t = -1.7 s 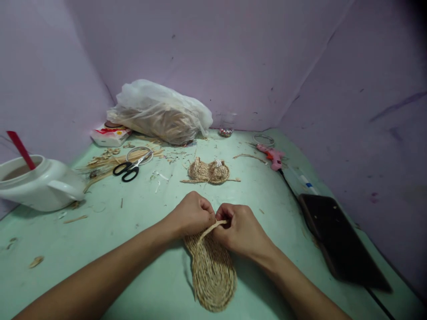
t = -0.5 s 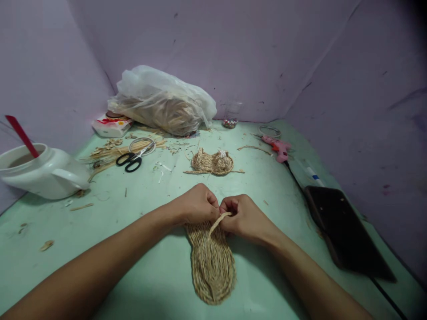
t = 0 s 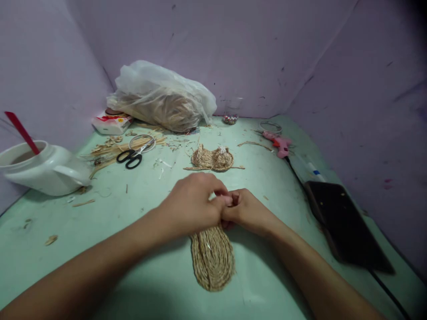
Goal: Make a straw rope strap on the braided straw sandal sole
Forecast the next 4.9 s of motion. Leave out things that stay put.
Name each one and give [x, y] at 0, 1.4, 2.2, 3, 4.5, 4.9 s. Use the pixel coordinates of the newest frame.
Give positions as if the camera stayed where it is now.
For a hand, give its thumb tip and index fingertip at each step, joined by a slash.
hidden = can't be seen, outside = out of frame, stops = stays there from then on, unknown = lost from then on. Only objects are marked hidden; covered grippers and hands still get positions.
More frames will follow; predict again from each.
braided straw sandal sole: [210, 249] [205, 238] [206, 237] [208, 240] stops
straw rope strap: hidden [215, 205] [208, 205] [183, 247] [183, 245] [190, 248]
left hand: [224, 197]/[225, 198] [213, 202]/[216, 208] [212, 208]/[218, 202] [209, 208]/[216, 208] [208, 209]/[220, 208] [207, 215]/[218, 212]
right hand: [220, 216]/[222, 215] [218, 212]/[214, 204] [219, 216]/[215, 205] [220, 215]/[226, 202] [220, 211]/[222, 214] [219, 209]/[218, 209]

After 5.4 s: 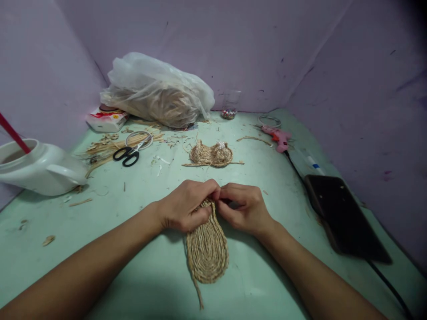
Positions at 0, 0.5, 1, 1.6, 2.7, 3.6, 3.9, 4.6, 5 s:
braided straw sandal sole: [206, 238] [204, 238] [206, 242] [217, 242] [213, 216] [212, 214] [213, 214] [214, 214] [213, 209]
straw rope strap: [189, 244] [187, 228] [186, 232] [202, 242] [201, 212] [198, 191] [200, 191] [201, 190] [203, 187]
left hand: [206, 211]/[215, 204] [200, 197]/[212, 194] [203, 204]/[211, 205] [208, 208]/[210, 204] [205, 186]/[209, 185] [195, 181]/[194, 184] [193, 190]/[195, 189] [192, 190]/[196, 193] [195, 186]/[197, 188]
right hand: [220, 201]/[212, 206] [215, 208]/[210, 203] [212, 207]/[214, 209] [214, 203]/[214, 207] [216, 196]/[212, 193] [215, 196]/[216, 190] [219, 192]/[221, 188] [222, 190]/[222, 193] [222, 186]/[222, 190]

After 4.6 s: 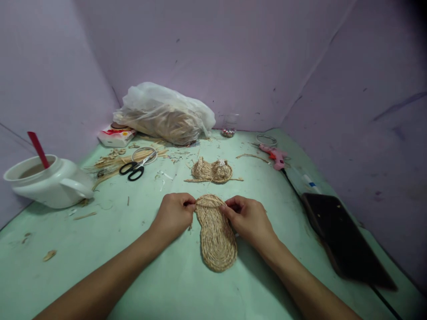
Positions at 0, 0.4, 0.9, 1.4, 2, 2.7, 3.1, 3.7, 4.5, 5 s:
braided straw sandal sole: [216, 231] [214, 226] [215, 227] [217, 229] [216, 229] [217, 230] [215, 234] [218, 230] [220, 245] [221, 249]
straw rope strap: [203, 205] [204, 203] [204, 204] [206, 205] [205, 206] [205, 208] [197, 208] [205, 202] [212, 229] [213, 237]
left hand: [195, 206]/[198, 209] [197, 202]/[199, 203] [197, 204]/[198, 203] [198, 205]/[198, 207] [198, 208]/[200, 206] [199, 207]/[200, 206] [197, 208]/[201, 208] [196, 207]/[204, 209] [206, 217]/[206, 223] [199, 221]/[202, 229]
right hand: [223, 206]/[223, 209] [223, 202]/[223, 207] [225, 204]/[225, 208] [227, 206]/[225, 208] [226, 207]/[224, 210] [227, 209]/[228, 203] [208, 206]/[201, 198] [209, 192]/[205, 193] [209, 214]/[207, 201] [209, 215]/[202, 202]

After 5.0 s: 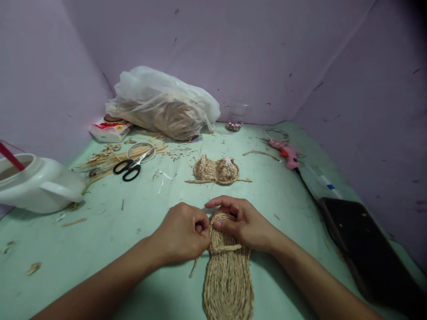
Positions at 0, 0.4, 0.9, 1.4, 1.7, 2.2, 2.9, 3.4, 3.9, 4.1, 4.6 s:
braided straw sandal sole: [228, 268] [233, 271] [233, 275] [236, 277] [237, 276] [236, 269] [232, 263] [232, 265] [232, 267] stops
left hand: [201, 231]/[204, 239] [204, 232]/[206, 243] [203, 236]/[204, 243] [204, 238]/[206, 244] [206, 235]/[208, 244] [206, 235]/[207, 243] [208, 233]/[207, 242] [208, 234]/[206, 242] [207, 232]/[205, 240] [207, 230]/[206, 238] [210, 228]/[208, 237]
right hand: [213, 225]/[205, 209] [213, 233]/[207, 213] [215, 238]/[209, 220] [218, 244]/[214, 219] [219, 242]/[214, 219] [218, 240]/[211, 218] [217, 234]/[209, 210] [217, 235]/[208, 211] [217, 237]/[208, 212] [220, 235]/[210, 207] [218, 232]/[211, 205]

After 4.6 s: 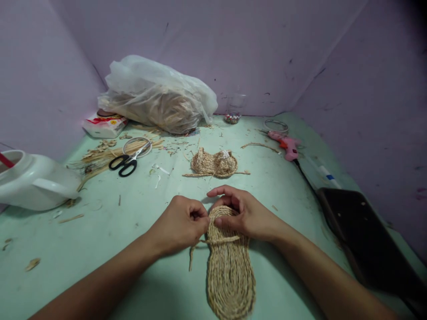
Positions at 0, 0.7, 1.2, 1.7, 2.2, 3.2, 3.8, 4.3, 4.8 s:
braided straw sandal sole: [229, 260] [230, 262] [229, 255] [226, 244] [228, 253] [222, 247] [223, 243] [222, 244] [236, 255]
straw rope strap: [210, 242] [212, 244] [211, 245] [211, 248] [211, 245] [210, 230] [208, 216] [208, 216] [219, 216]
left hand: [207, 221]/[206, 229] [209, 224]/[205, 232] [209, 223]/[206, 232] [203, 224]/[204, 232] [204, 226]/[204, 233] [194, 238]/[195, 245] [200, 211]/[204, 210] [201, 211]/[204, 209] [207, 218]/[211, 217]
right hand: [215, 224]/[208, 198] [216, 225]/[210, 202] [216, 226]/[209, 204] [216, 222]/[209, 202] [214, 221]/[209, 199] [234, 222]/[235, 216] [231, 223]/[233, 222] [230, 225]/[233, 223] [224, 209]/[218, 196]

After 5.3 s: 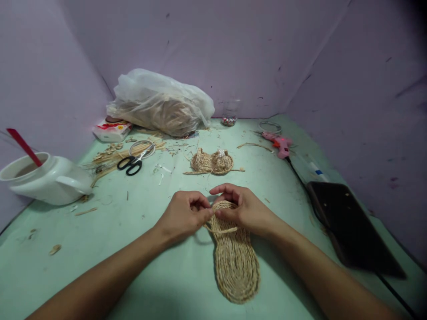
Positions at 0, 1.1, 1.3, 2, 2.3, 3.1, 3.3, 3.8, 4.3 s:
braided straw sandal sole: [234, 250] [233, 254] [236, 256] [238, 259] [240, 260] [239, 262] [239, 261] [239, 262] [236, 264]
straw rope strap: [215, 231] [213, 242] [214, 241] [217, 242] [217, 246] [217, 245] [218, 245] [218, 249] [217, 250]
left hand: [212, 212]/[210, 213] [206, 218]/[207, 224] [206, 219]/[208, 224] [209, 221]/[211, 228] [207, 223]/[209, 230] [209, 225]/[211, 230] [209, 223]/[212, 228] [209, 223]/[210, 227] [210, 224]/[208, 227]
right hand: [216, 215]/[211, 195] [215, 218]/[212, 200] [216, 219]/[214, 201] [219, 221]/[217, 206] [219, 224]/[218, 209] [222, 224]/[227, 209] [221, 223]/[226, 207] [220, 222]/[224, 207] [218, 225]/[221, 208]

